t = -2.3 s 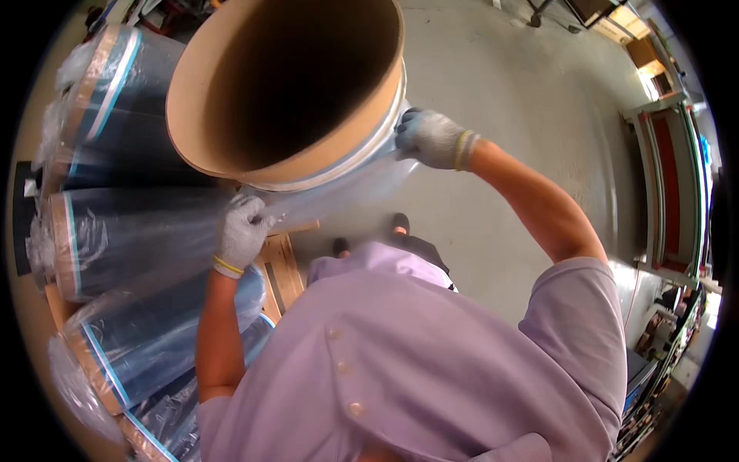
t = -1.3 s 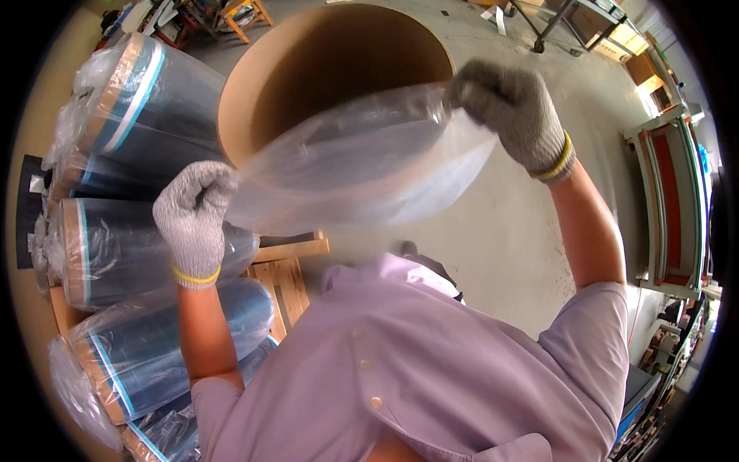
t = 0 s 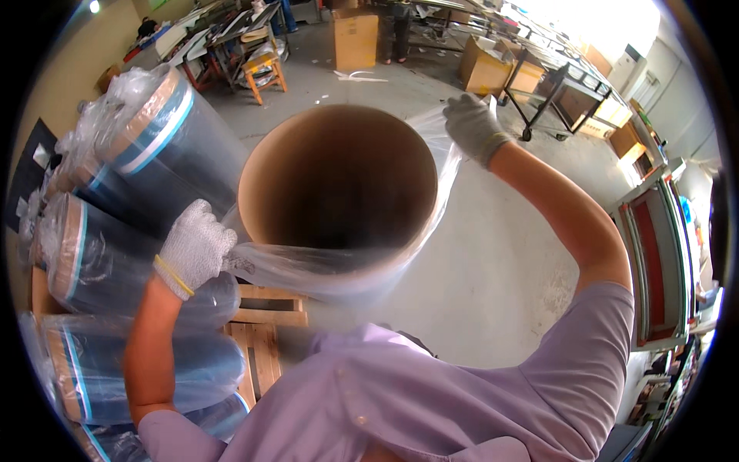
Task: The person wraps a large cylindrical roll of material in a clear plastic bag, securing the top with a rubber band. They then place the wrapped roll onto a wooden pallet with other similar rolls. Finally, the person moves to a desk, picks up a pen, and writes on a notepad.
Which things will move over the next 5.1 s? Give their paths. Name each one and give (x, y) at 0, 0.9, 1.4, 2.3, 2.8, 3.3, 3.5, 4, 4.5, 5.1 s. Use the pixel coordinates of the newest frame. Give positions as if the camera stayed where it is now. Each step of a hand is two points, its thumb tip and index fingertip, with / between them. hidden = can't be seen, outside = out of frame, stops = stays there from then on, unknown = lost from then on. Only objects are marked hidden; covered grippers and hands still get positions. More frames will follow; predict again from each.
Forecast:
clear plastic bag: (352, 266) (343, 238) (363, 253) (347, 197) (347, 177) (342, 179) (353, 172) (346, 173) (327, 182) (302, 198)
left hand: (237, 269)/(218, 246) (199, 191)/(201, 194) (193, 176)/(191, 176) (237, 115)/(244, 88) (186, 99)/(178, 59) (218, 140)/(214, 112) (214, 151)/(200, 114) (212, 106)/(212, 110) (220, 136)/(201, 143) (145, 129)/(151, 126)
right hand: (458, 128)/(461, 128) (419, 116)/(420, 109) (486, 140)/(481, 146) (494, 65)/(479, 56) (505, 76)/(522, 21) (481, 97)/(500, 64) (498, 95)/(508, 75) (459, 99)/(469, 76) (462, 98)/(470, 97) (490, 114)/(488, 127)

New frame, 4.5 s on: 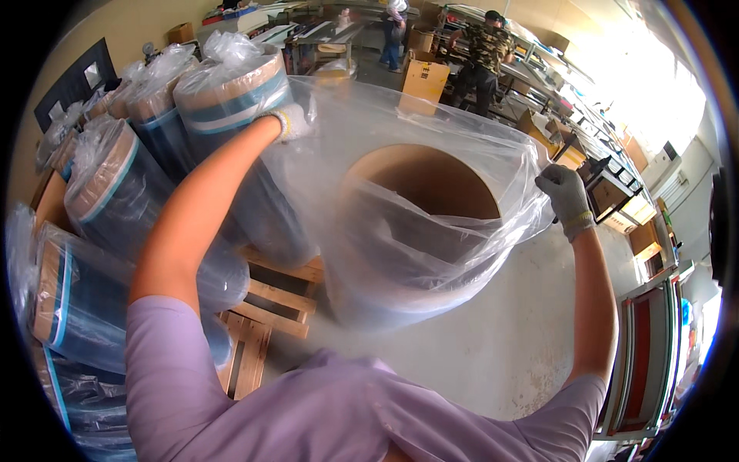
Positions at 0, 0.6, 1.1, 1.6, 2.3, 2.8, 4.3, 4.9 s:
clear plastic bag: (410, 214) (396, 221) (390, 220) (388, 224) (435, 243) (430, 209) (436, 207) (393, 259)
left hand: (319, 135)/(295, 133) (261, 95)/(265, 95) (270, 110)/(246, 108) (250, 144)/(247, 135) (260, 96)/(271, 112) (290, 40)/(300, 55) (232, 54)/(248, 62) (234, 68)/(247, 71)
right hand: (536, 180)/(540, 180) (552, 198)/(547, 208) (554, 197)/(550, 204) (550, 201)/(550, 201) (605, 208)/(592, 225) (626, 194)/(615, 184) (649, 202)/(636, 207) (665, 228)/(664, 243)

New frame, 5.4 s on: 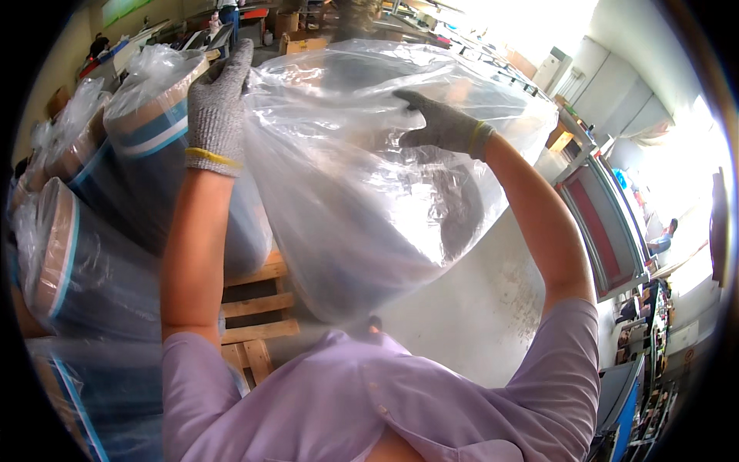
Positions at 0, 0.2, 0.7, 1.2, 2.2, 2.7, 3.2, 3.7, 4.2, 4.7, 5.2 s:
clear plastic bag: (375, 173) (364, 172) (342, 160) (355, 167) (406, 192) (396, 194) (427, 182) (415, 204) (417, 198) (429, 209) (407, 216)
left hand: (245, 42)/(249, 60) (243, 43)/(248, 64) (250, 49)/(244, 89) (294, 176)/(298, 163) (324, 180)/(325, 161) (323, 179)/(321, 163) (334, 175)/(334, 161) (367, 168)/(365, 153) (397, 177)/(396, 152) (397, 169)/(411, 152) (371, 170)/(369, 153)
right hand: (396, 139)/(396, 102) (366, 181)/(354, 149) (371, 149)/(366, 138) (352, 128)/(340, 127) (441, 207)/(427, 192) (465, 176)/(456, 99) (366, 149)/(368, 146) (408, 172)/(394, 119) (404, 151)/(402, 148) (449, 146)/(441, 141) (389, 159)/(388, 147)

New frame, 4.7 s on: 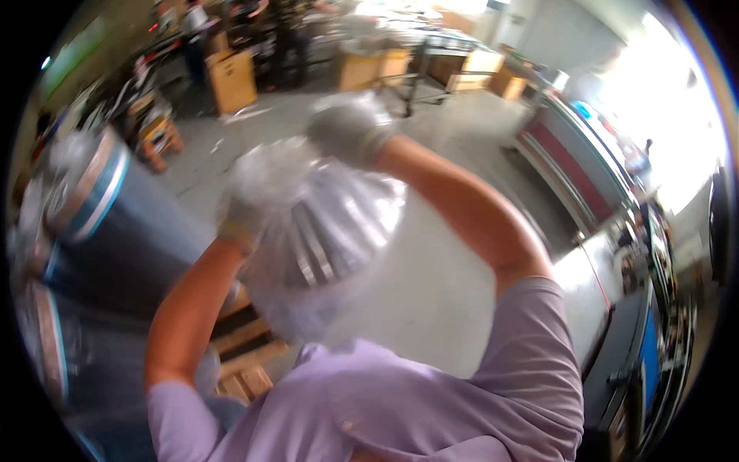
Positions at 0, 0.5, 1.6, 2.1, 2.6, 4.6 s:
clear plastic bag: (323, 219) (313, 229) (356, 285) (366, 279) (256, 321) (378, 238)
left hand: (282, 187)/(287, 165) (268, 192)/(263, 174) (330, 244)/(320, 223) (358, 227)/(347, 204) (160, 278)/(161, 278) (370, 188)/(372, 170)
right hand: (321, 146)/(313, 142) (260, 184)/(257, 172) (350, 240)/(345, 227) (358, 235)/(343, 204) (190, 290)/(194, 278) (363, 194)/(366, 146)

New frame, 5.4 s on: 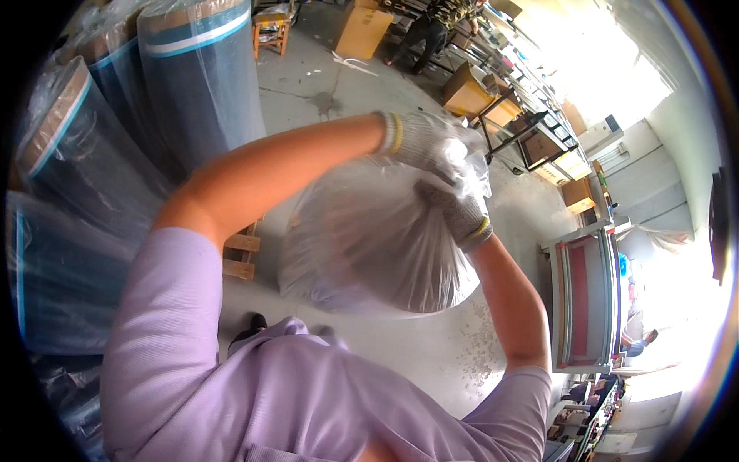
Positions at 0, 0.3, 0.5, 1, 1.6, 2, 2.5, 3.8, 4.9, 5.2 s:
clear plastic bag: (387, 231) (390, 234) (379, 245) (393, 253) hidden hidden hidden (380, 243) (398, 238) (396, 229)
thin white tie band: hidden hidden hidden hidden hidden hidden hidden (410, 111) (346, 204) (373, 216)
left hand: (452, 182)/(470, 154) (400, 192)/(407, 181) (413, 166)/(418, 156) (413, 177)/(411, 163) unknown
right hand: (423, 185)/(418, 175) (435, 192)/(435, 169) (443, 170)/(429, 159) (463, 171)/(461, 155) unknown

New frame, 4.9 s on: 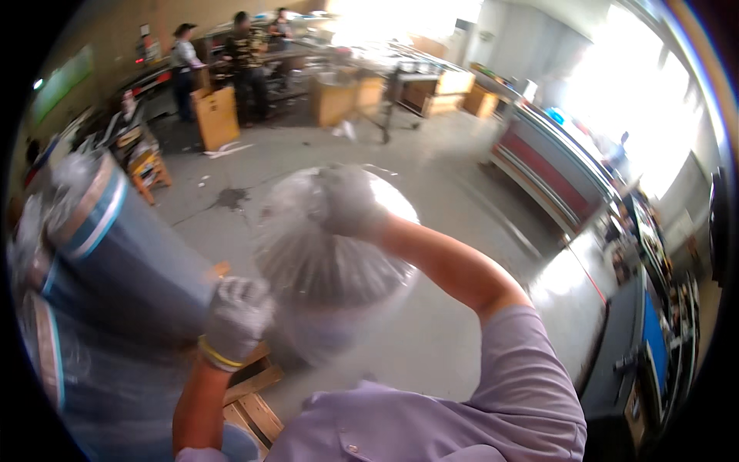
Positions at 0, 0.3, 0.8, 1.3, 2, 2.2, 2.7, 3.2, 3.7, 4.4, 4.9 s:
thin white tie band: (277, 268) (301, 261) (338, 249) (372, 239) (340, 240) (342, 241) (347, 244) (352, 239) (343, 229) (321, 239) (341, 254)
left hand: (265, 306)/(265, 299) (347, 308)/(355, 295) (365, 272)/(384, 252) (354, 238)/(360, 221) (335, 261)/(340, 253) (330, 262)/(337, 251) (345, 252)/(341, 237) (342, 254)/(346, 246) (311, 245)/(311, 236) (301, 233)/(303, 240) (345, 286)/(355, 277)
right hand: (310, 208)/(315, 188) (307, 215)/(323, 211) (342, 236)/(341, 227) (408, 261)/(405, 260) (356, 225)/(334, 224) (346, 238)/(334, 240) (356, 246)/(346, 251) (376, 248)/(372, 244) (387, 236)/(390, 236) (345, 248)/(349, 242) (339, 246)/(347, 239)

